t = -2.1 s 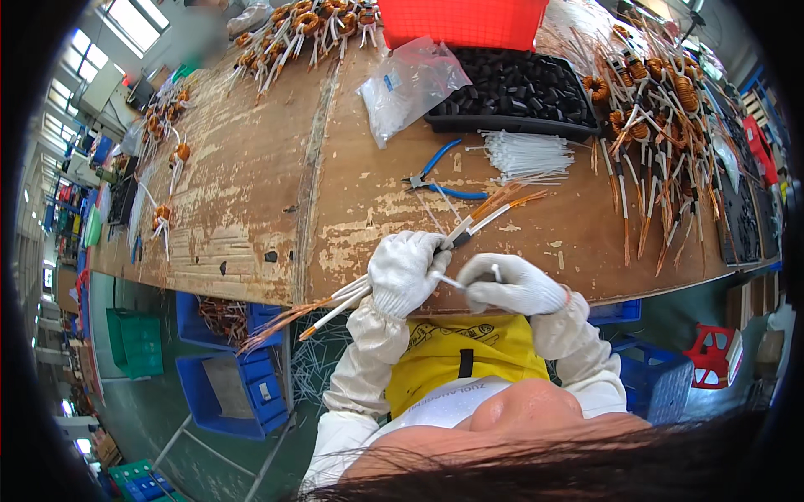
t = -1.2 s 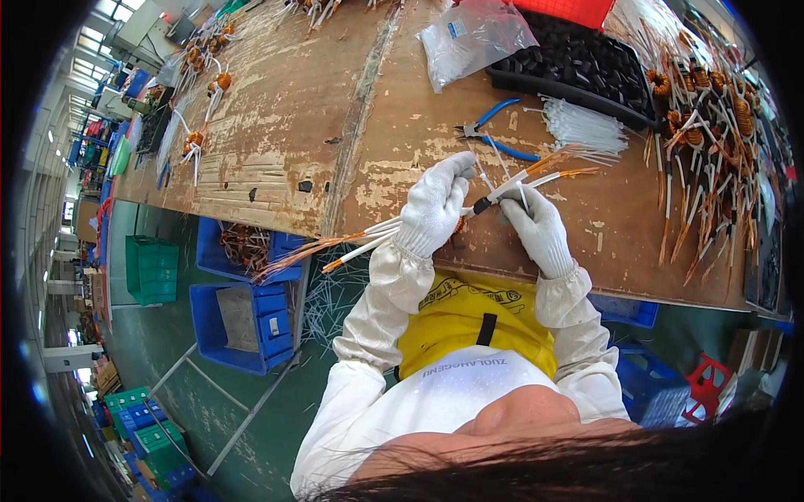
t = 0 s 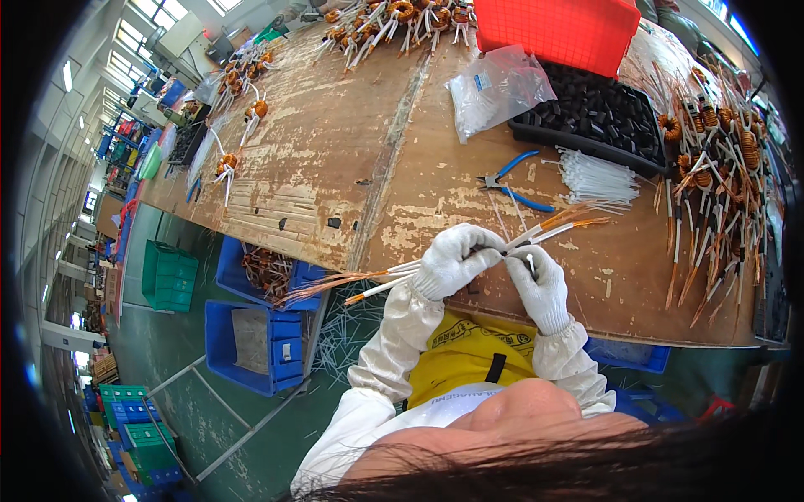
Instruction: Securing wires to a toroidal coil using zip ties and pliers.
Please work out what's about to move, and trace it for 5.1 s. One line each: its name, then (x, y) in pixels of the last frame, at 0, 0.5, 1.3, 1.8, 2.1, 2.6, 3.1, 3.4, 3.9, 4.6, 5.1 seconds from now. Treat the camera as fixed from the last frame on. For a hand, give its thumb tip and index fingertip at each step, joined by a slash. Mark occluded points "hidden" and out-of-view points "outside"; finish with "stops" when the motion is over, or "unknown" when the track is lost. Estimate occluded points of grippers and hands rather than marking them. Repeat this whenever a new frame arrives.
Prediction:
copper toroidal coil with white-sleeved leads: (471, 266) (471, 261) (474, 259) (461, 247) (460, 254) (461, 244) (456, 252) (455, 253) (458, 259) (465, 264) (456, 264)
white zip tie: (515, 256) (515, 256) (506, 248) (504, 249) (510, 259) (502, 252) (502, 265) (500, 261) (504, 260) (494, 274) (480, 275)
left hand: (491, 252)/(496, 242) (494, 258)/(498, 248) (493, 259)/(492, 251) (502, 271)/(496, 266) (511, 288)/(505, 283) (460, 253)/(470, 255) (465, 258)/(477, 258) (460, 249)/(475, 251) (485, 263)/(496, 275) (469, 280)/(459, 246) (471, 300)/(469, 243)
right hand: (511, 261)/(511, 254) (506, 262)/(509, 256) (514, 265)/(510, 261) (509, 266)/(500, 272) (518, 251)/(506, 257) (528, 250)/(526, 226) (514, 266)/(500, 244) (509, 259)/(501, 238) (518, 255)/(513, 235) (538, 209)/(519, 156) (522, 195)/(508, 174)

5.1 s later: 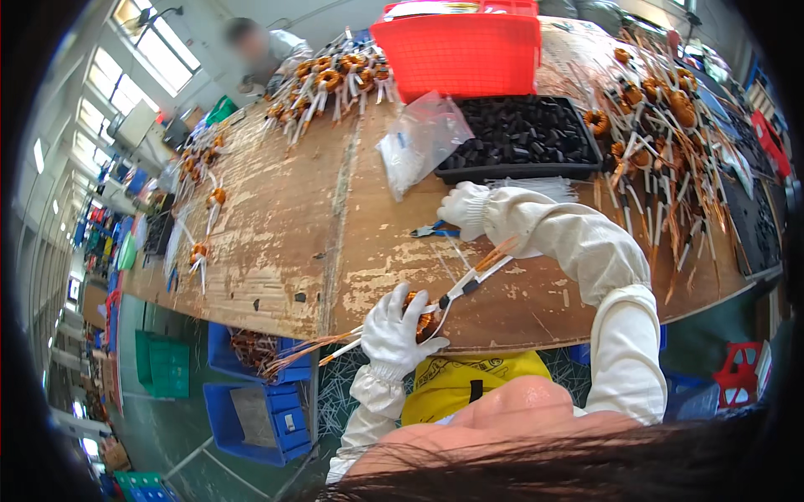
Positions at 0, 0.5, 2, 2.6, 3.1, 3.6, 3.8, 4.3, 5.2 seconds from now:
copper toroidal coil with white-sleeved leads: (417, 314) (425, 313) (413, 315) (414, 315) (412, 316) (413, 312) (416, 314) (414, 288) (419, 289)
blue-handled cutting pliers: (440, 228) (436, 219) (469, 310) (471, 299) (472, 315) (486, 323) (494, 323) (497, 314) (529, 306)
pair of white zip tie tails: (455, 261) (467, 265) (464, 267) (466, 267) (466, 269) (468, 272) (474, 270) (475, 311) (475, 316)
left hand: (442, 342)/(425, 293) (441, 340)/(435, 297) (427, 321)/(458, 343) (446, 316)/(460, 330) (388, 357)/(405, 340) (414, 313)/(410, 289) (416, 314)/(412, 288) (404, 297)/(419, 284) (428, 319)/(424, 294)
right hand: (472, 235)/(456, 218) (462, 217)/(451, 203) (510, 287)/(492, 272) (503, 280)/(495, 268) (494, 314)/(484, 294) (500, 332)/(492, 295) (503, 331)/(495, 295) (513, 319)/(497, 293) (541, 315)/(533, 287)

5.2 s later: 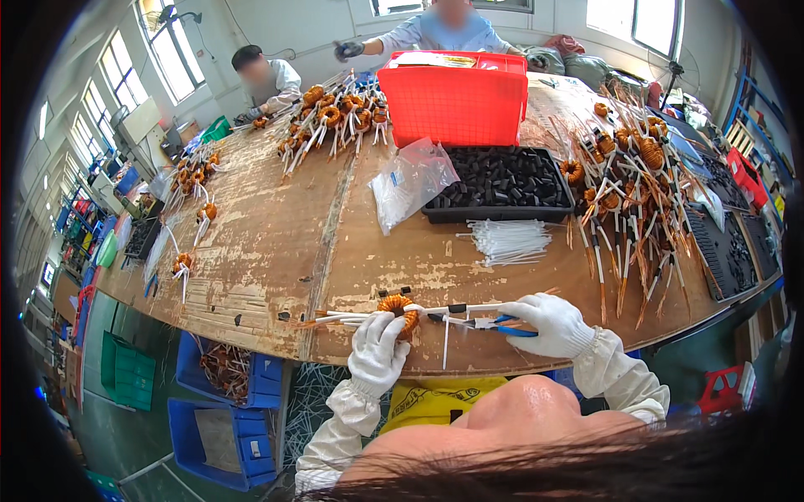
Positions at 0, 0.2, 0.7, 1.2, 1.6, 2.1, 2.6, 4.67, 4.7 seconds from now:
copper toroidal coil with white-sleeved leads: (397, 315) (397, 315) (398, 313) (401, 299) (402, 303) (397, 308) stops
blue-handled cutting pliers: (502, 325) (507, 303) (532, 113) (482, 292) (494, 302) (505, 303) (489, 300) (471, 293) (470, 285)
pair of white zip tie tails: (450, 343) (459, 346) (455, 349) (459, 334) (467, 341) (464, 338) (457, 316) (454, 325) (452, 328)
left hand: (404, 346)/(402, 320) (409, 350)/(407, 325) (399, 342)/(408, 321) (404, 336)/(407, 313) (407, 342)/(406, 327) (458, 321)/(484, 332) (460, 320)/(475, 327) (457, 332)/(473, 343) (451, 338)/(467, 349)
right hand: (513, 338)/(505, 312) (518, 312)/(512, 287) (526, 119)/(526, 130) (497, 304)/(492, 283) (507, 310)/(501, 289) (525, 301)/(514, 282) (515, 293)/(497, 281) (487, 299)/(485, 280) (481, 293)/(479, 274)

